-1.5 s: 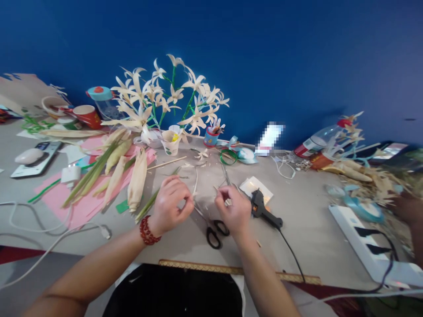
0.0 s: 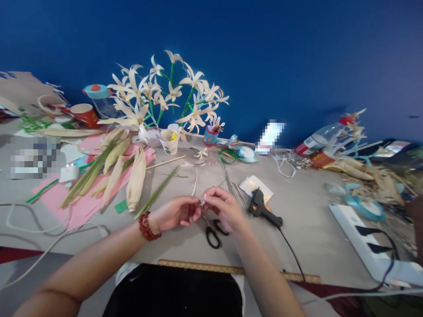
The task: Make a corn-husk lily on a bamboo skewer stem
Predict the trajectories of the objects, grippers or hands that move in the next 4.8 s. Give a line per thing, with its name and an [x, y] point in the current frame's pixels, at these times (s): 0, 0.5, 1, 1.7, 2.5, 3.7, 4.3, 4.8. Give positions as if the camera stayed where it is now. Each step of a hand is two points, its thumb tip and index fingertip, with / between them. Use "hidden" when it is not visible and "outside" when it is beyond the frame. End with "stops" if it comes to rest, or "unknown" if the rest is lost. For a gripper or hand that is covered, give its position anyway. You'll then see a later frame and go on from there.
small corn-husk petal: [202, 203] [200, 195] [190, 166] hidden hidden hidden hidden hidden
long pale corn-husk strip: [196, 181] [196, 181] [196, 181] [196, 181] [196, 181] [200, 185] [218, 186] [197, 183]
left hand: [199, 200]/[197, 210] [199, 197]/[196, 199] [188, 167]/[187, 170] [160, 184]/[161, 183] unknown
right hand: [205, 198]/[207, 201] [208, 191]/[206, 193] [215, 194]/[211, 191] [216, 193]/[214, 192] [234, 185]/[231, 183] [218, 187]/[215, 189] [207, 194]/[211, 201] [220, 236]/[221, 225]

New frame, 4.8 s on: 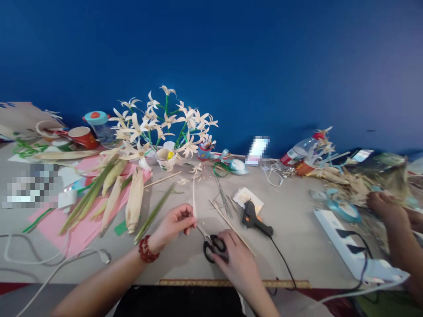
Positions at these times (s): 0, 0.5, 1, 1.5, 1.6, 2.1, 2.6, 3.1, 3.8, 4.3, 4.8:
black-handled scissors: [210, 241] [214, 240] [202, 243] [202, 242] [202, 242] [216, 240] [205, 240] [204, 240] [207, 238] [217, 222] [216, 223]
long pale corn-husk strip: [194, 200] [187, 204] [186, 205] [187, 206] [187, 206] [194, 207] [201, 214] [200, 216] [199, 221] [204, 236] [202, 234]
left hand: [199, 217]/[193, 220] [196, 216]/[194, 222] [196, 216]/[198, 218] [198, 218]/[200, 224] [199, 218]/[199, 225] [199, 221]/[200, 231] [201, 228]/[195, 239] [202, 229]/[197, 240] [200, 226]/[195, 235] [205, 240]/[197, 244] [202, 231]/[197, 235]
right hand: [218, 251]/[217, 239] [219, 247]/[220, 247] [197, 254]/[203, 253] [195, 253]/[203, 254] [195, 253]/[203, 254] [210, 249]/[218, 251] [205, 252]/[206, 255] [204, 250]/[205, 255] [206, 246]/[210, 255] [205, 236]/[212, 231] [205, 237]/[213, 233]

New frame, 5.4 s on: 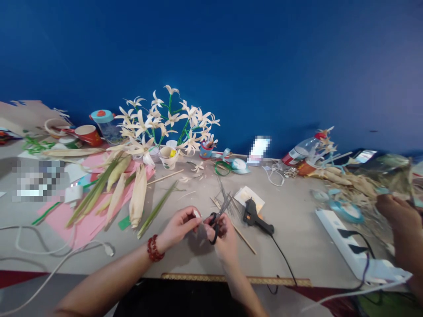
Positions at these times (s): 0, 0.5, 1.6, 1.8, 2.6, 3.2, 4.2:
black-handled scissors: [219, 216] [209, 224] [202, 236] [202, 235] [212, 230] [220, 217] [204, 234]
long pale corn-husk strip: [198, 216] [197, 215] [197, 217] [197, 217] [197, 226] [201, 222] [194, 214]
left hand: [203, 218]/[199, 223] [199, 215]/[195, 223] [199, 217]/[192, 225] [199, 218]/[193, 225] [202, 226]/[194, 233] [201, 216]/[199, 221] [196, 214]/[194, 218]
right hand: [203, 226]/[210, 225] [199, 232]/[209, 232] [199, 243]/[207, 248] [200, 242]/[208, 247] [205, 236]/[211, 239] [206, 226]/[213, 224] [200, 244]/[207, 245]

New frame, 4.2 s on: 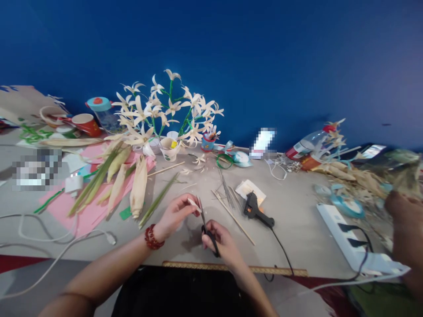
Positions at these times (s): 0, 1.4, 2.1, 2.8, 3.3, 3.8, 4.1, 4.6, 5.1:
right hand: [201, 236]/[208, 236] [202, 230]/[209, 235] [205, 240]/[216, 239] [204, 240]/[215, 238] [205, 239]/[216, 240] [207, 240]/[217, 241] stops

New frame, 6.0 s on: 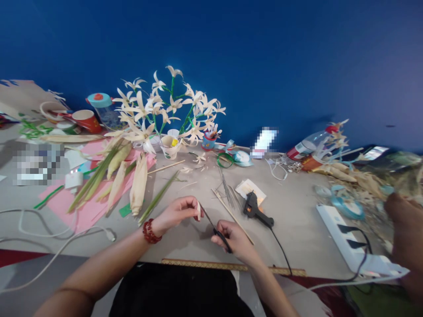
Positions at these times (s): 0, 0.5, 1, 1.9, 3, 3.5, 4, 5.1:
black-handled scissors: [213, 228] [213, 231] [211, 228] [210, 225] [204, 227] [204, 226] [205, 227] [216, 204]
right hand: [210, 238]/[224, 238] [210, 241]/[220, 239] [207, 238]/[217, 237] [208, 235]/[217, 235] [201, 235]/[208, 237] [202, 234]/[208, 238] [203, 235]/[211, 239] [201, 213]/[210, 206]

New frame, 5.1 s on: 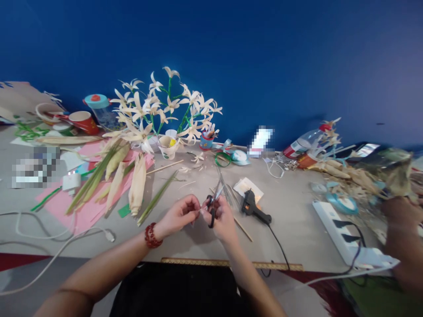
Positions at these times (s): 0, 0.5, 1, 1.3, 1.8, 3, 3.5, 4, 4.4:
black-handled scissors: [214, 202] [216, 202] [203, 219] [203, 221] [202, 222] [209, 219] [207, 231] stops
long pale corn-husk strip: [201, 210] [198, 205] [194, 201] [194, 202] [195, 202] [193, 200] [197, 204] [203, 217] [205, 211]
left hand: [202, 211]/[198, 211] [200, 207]/[198, 206] [197, 202]/[193, 205] [198, 203]/[192, 208] [198, 204]/[192, 208] [197, 202]/[194, 204] [199, 205]/[196, 207] [205, 214]/[200, 217] [203, 208]/[201, 211]
right hand: [200, 211]/[209, 205] [199, 210]/[209, 207] [197, 229]/[208, 227] [197, 232]/[207, 231] [197, 230]/[209, 232] [209, 226]/[218, 227] [198, 213]/[203, 214] [217, 209]/[217, 214] [239, 220]/[235, 220]

